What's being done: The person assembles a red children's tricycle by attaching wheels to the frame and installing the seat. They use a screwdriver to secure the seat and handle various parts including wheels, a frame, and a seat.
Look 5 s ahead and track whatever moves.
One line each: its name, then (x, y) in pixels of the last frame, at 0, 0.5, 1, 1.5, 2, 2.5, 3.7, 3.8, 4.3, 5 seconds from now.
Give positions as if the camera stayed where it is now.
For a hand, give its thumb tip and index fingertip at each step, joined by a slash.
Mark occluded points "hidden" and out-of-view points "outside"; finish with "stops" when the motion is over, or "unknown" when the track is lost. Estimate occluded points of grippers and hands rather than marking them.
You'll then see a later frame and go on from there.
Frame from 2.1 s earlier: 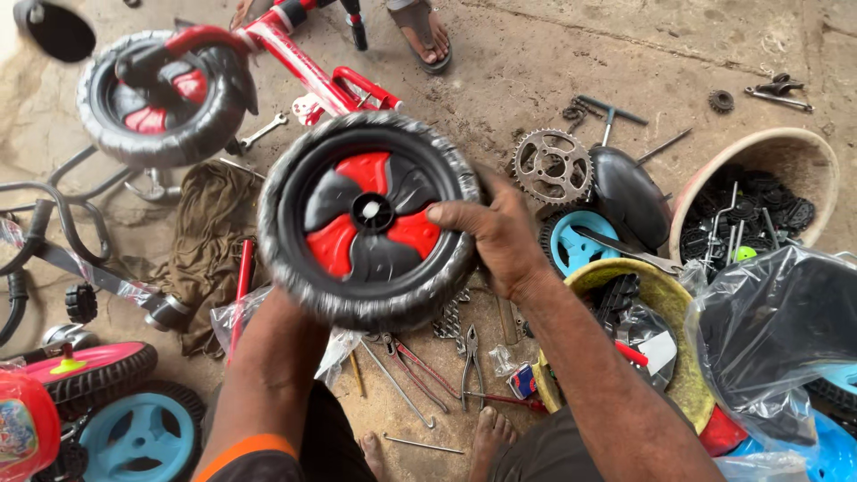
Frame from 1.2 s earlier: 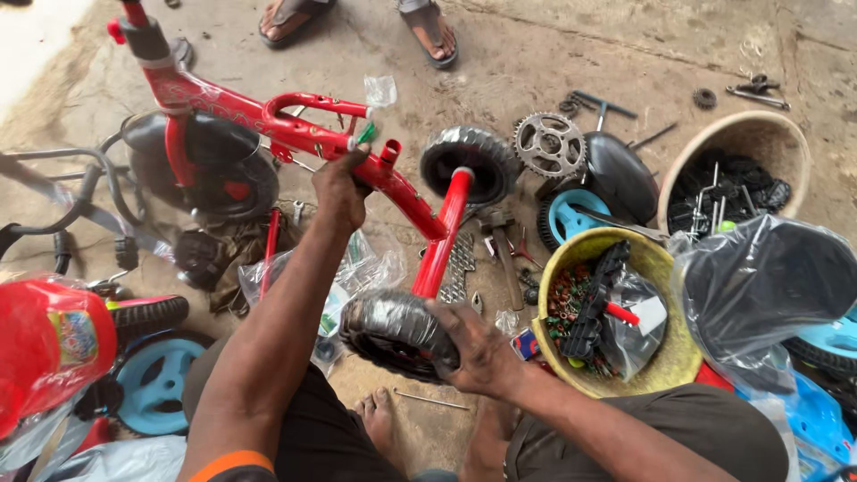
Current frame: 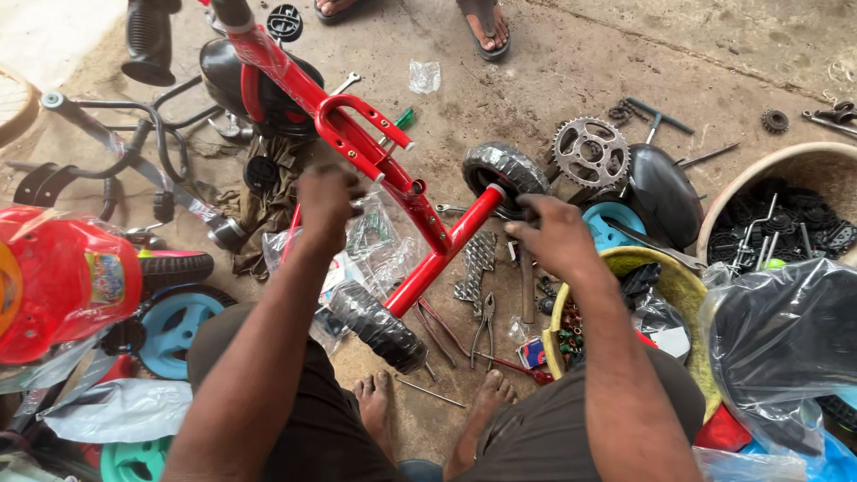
red tricycle frame: (375, 161) (381, 162) (376, 168) (379, 170) (383, 166) (389, 174) (368, 155) (367, 155) (367, 162) (365, 147)
left hand: (358, 172)/(356, 170) (367, 131)/(368, 134) (363, 149)/(366, 148) (375, 160)/(376, 163) (345, 150)/(342, 146) (379, 188)/(384, 178) (374, 179)/(387, 173) (373, 178)/(387, 174) (367, 178)/(384, 173) (384, 179)/(391, 181)
right hand: (508, 231)/(520, 200) (437, 246)/(445, 215) (440, 256)/(448, 234) (449, 248)/(449, 221) (457, 224)/(460, 202) (414, 198)/(409, 180) (375, 175)/(381, 166) (376, 176)/(380, 167) (376, 180)/(380, 173) (370, 177)/(381, 165)

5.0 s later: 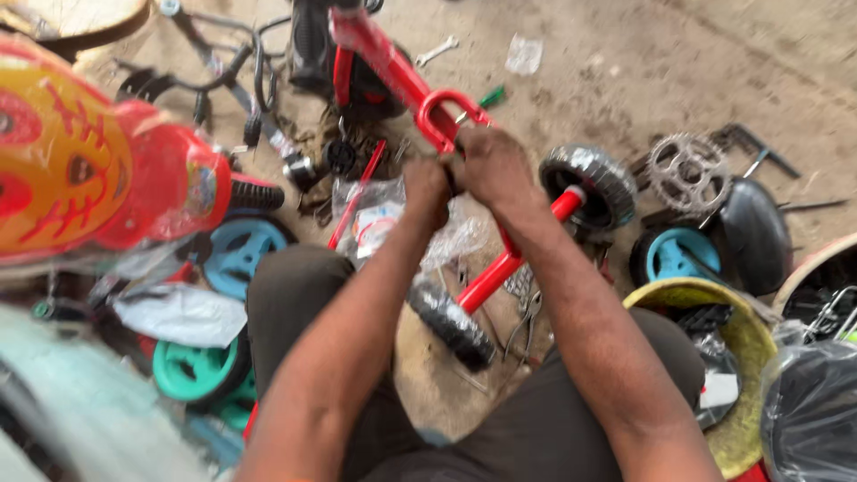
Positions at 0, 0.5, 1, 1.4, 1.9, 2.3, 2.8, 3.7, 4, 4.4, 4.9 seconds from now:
red tricycle frame: (449, 131) (450, 134) (455, 133) (448, 135) (452, 132) (452, 131) (452, 133) (455, 137) (460, 138) (460, 137) (471, 142)
left hand: (456, 167)/(462, 170) (447, 166)/(454, 156) (450, 170)/(453, 160) (451, 172)/(453, 161) (449, 166)/(454, 158) (450, 167)/(455, 158) (450, 168)/(452, 161) (449, 174)/(456, 162) (457, 170)/(460, 157) (453, 167)/(459, 167) (510, 150)/(507, 142)
right hand: (450, 163)/(463, 154) (454, 161)/(462, 152) (456, 165)/(461, 156) (454, 169)/(453, 156) (458, 164)/(467, 154) (460, 164)/(460, 156) (457, 160)/(465, 150) (455, 169)/(456, 157) (465, 166)/(463, 158) (467, 162)/(465, 151) (568, 119)/(521, 140)

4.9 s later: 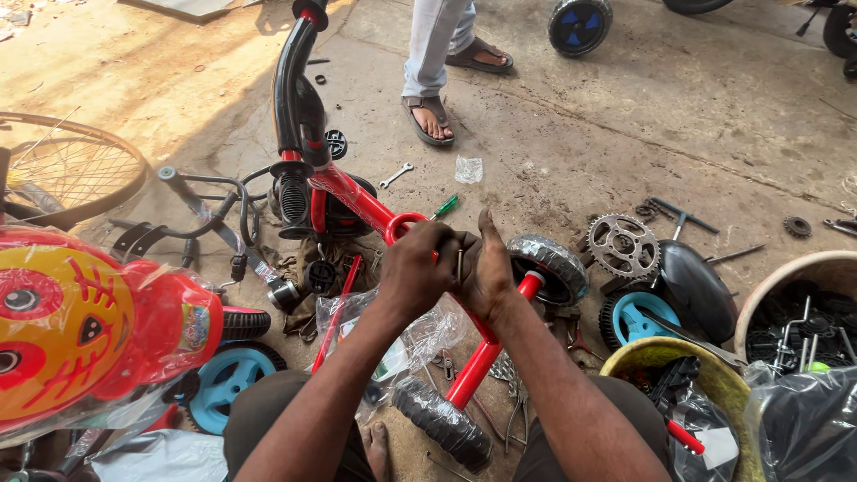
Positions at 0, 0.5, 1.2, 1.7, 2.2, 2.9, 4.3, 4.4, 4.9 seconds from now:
red tricycle frame: (412, 244) (417, 270) (426, 278) (429, 278) (432, 277) (431, 276) (428, 261) (426, 260) (420, 250)
small metal bolt: (459, 265) hidden hidden hidden hidden hidden (523, 244) hidden hidden
left hand: (445, 246)/(441, 239) (444, 237)/(440, 231) (444, 235)/(437, 234) (436, 237)/(437, 233) (438, 233)/(440, 231) (437, 234)/(441, 229) (323, 193)/(326, 185) (276, 182)/(296, 168) (486, 277)/(474, 254)
right hand: (487, 213)/(454, 235) (449, 223)/(436, 242) (453, 230)/(444, 246) (442, 241)/(432, 243) (447, 241)/(434, 241) (436, 246)/(430, 244) (507, 249)/(502, 260) (512, 256)/(505, 270) (494, 369)/(494, 368)

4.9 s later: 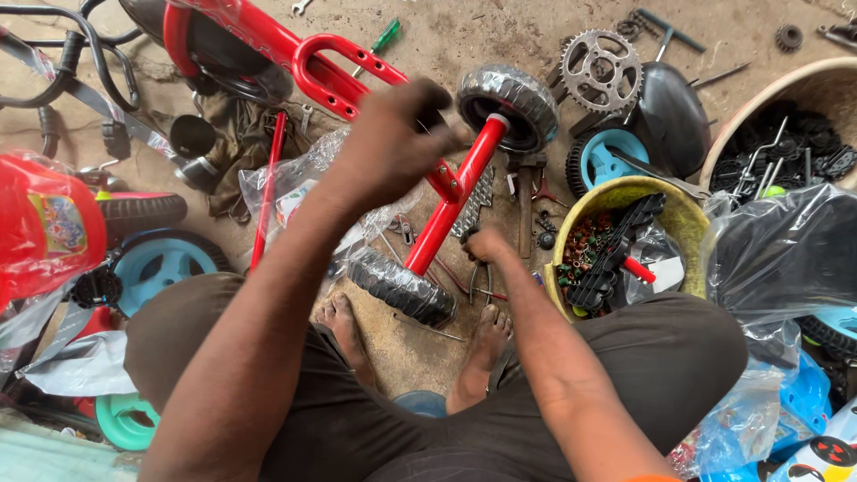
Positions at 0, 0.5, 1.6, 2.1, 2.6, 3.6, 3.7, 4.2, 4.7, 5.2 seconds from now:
black seat in clear plastic bag: (783, 257) (783, 257) (845, 275) outside (657, 186) (665, 89) (697, 86) (721, 83) (666, 50) (615, 44)
left hand: (460, 136)/(443, 108) (500, 206)/(487, 181) (598, 214)/(585, 180) (613, 195)/(599, 165) (501, 144)/(494, 109) (549, 238)/(573, 225) (547, 239)/(567, 225) (512, 203)/(541, 178) (471, 161)/(468, 136) (447, 155)/(452, 140)
right hand: (468, 245)/(468, 243) (465, 251)/(462, 240) (738, 258)/(786, 267) outside (769, 189)/(765, 174) (776, 123)/(724, 113) (795, 131)/(739, 119) (782, 109)/(782, 99) (713, 136)/(710, 129) (665, 116)/(672, 94)

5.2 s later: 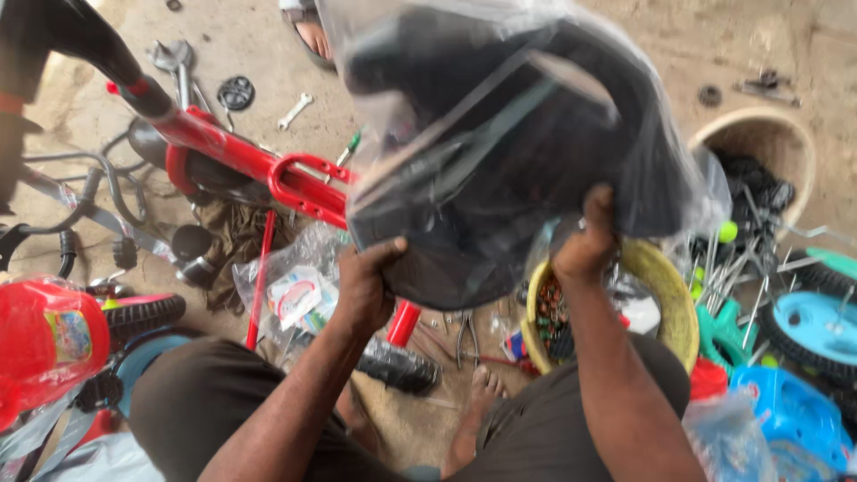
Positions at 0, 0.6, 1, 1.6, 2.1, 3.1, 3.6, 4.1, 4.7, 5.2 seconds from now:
black seat in clear plastic bag: (509, 154) (434, 203) (471, 127) (512, 155) (540, 407) (510, 418) (505, 437) (506, 442) (427, 247) (431, 196)
red-handled screwdriver: (502, 363) (502, 363) (504, 387) (509, 452) outside (531, 471) (510, 436) (538, 458) (484, 351) (467, 316)
left hand: (398, 240)/(404, 225) (366, 217)/(375, 207) (360, 206)/(376, 186) (354, 214)/(386, 196) (389, 399)/(407, 377) (355, 432)/(382, 343) (344, 449)/(368, 333) (342, 444)/(370, 337) (261, 308)/(272, 256) (311, 204)/(305, 177)
right hand: (585, 192)/(589, 173) (489, 311)/(485, 293) (483, 351)/(489, 349) (488, 420)/(459, 393) outside/(509, 443) outside outside outside (569, 302)/(572, 274) (475, 332)/(474, 317)

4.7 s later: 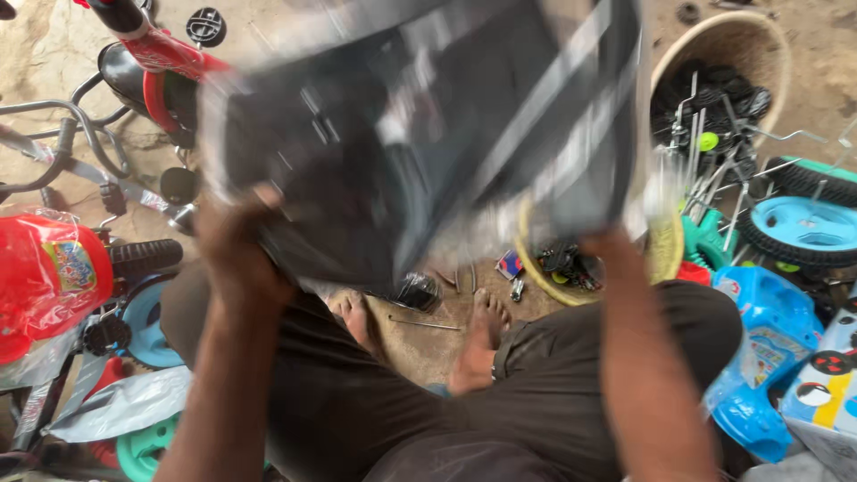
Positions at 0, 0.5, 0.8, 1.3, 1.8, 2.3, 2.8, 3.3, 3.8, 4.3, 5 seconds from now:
black seat in clear plastic bag: (422, 134) (417, 98) (465, 89) (545, 208) (481, 301) (491, 266) (478, 241) (484, 254) (471, 248) stops
red-handled screwdriver: (479, 267) (459, 250) hidden hidden hidden hidden hidden hidden hidden hidden hidden
left hand: (269, 205)/(271, 160) (299, 114)/(288, 90) (337, 124)/(324, 79) (427, 273)/(389, 214) (470, 328)/(470, 286) (460, 288)/(459, 275) (474, 275)/(469, 257) (482, 283)/(476, 265) (482, 284)/(468, 271) (480, 272)/(467, 260) (479, 291)/(457, 299)
right hand: (557, 204)/(557, 178) (469, 263)/(466, 249) (447, 292)/(440, 262) (436, 406)/(483, 266) (567, 346)/(589, 230) (555, 307)/(568, 228) (492, 311)/(517, 263) (510, 283)/(518, 289) (515, 268)/(518, 270) (497, 262)/(483, 242) (496, 275)/(476, 241)

